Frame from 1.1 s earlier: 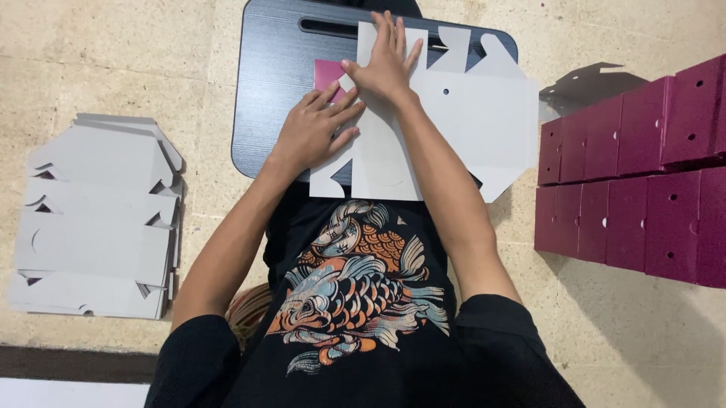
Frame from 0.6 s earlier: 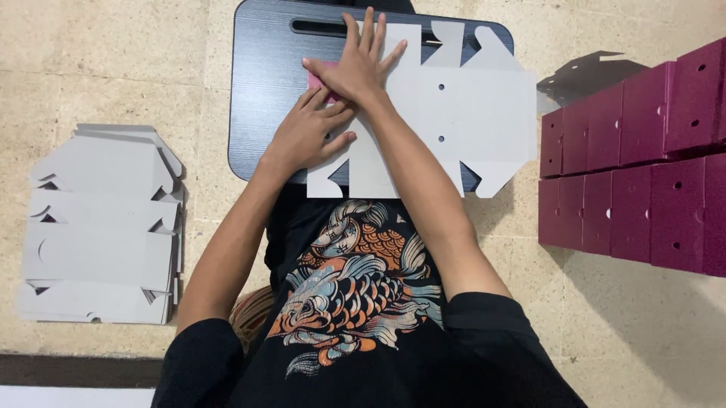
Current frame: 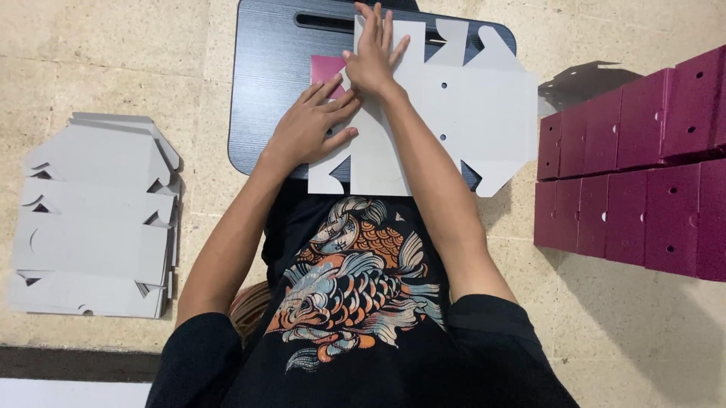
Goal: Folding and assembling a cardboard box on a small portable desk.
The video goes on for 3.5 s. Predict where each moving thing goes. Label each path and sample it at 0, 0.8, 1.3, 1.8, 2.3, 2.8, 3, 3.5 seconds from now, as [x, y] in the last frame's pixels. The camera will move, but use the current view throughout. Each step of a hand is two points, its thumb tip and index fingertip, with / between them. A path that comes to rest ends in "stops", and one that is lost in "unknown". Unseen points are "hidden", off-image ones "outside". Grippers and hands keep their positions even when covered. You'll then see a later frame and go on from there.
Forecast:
white and magenta die-cut cardboard box blank: [422, 108] [422, 109] [423, 108] [422, 106] [409, 95] [411, 89] stops
left hand: [356, 130]/[361, 101] [355, 130]/[359, 101] [354, 129]/[361, 98] [340, 116]/[324, 125] [327, 71]/[316, 51] [349, 173]/[372, 140] [351, 155]/[370, 139] [368, 107]/[341, 126]
right hand: [347, 56]/[353, 8] [319, 52]/[358, 7] [359, 62]/[364, 10] [416, 183]/[420, 146] [416, 177]/[411, 150] [420, 160]/[414, 143] [429, 153]/[421, 143] [435, 129]/[438, 121]

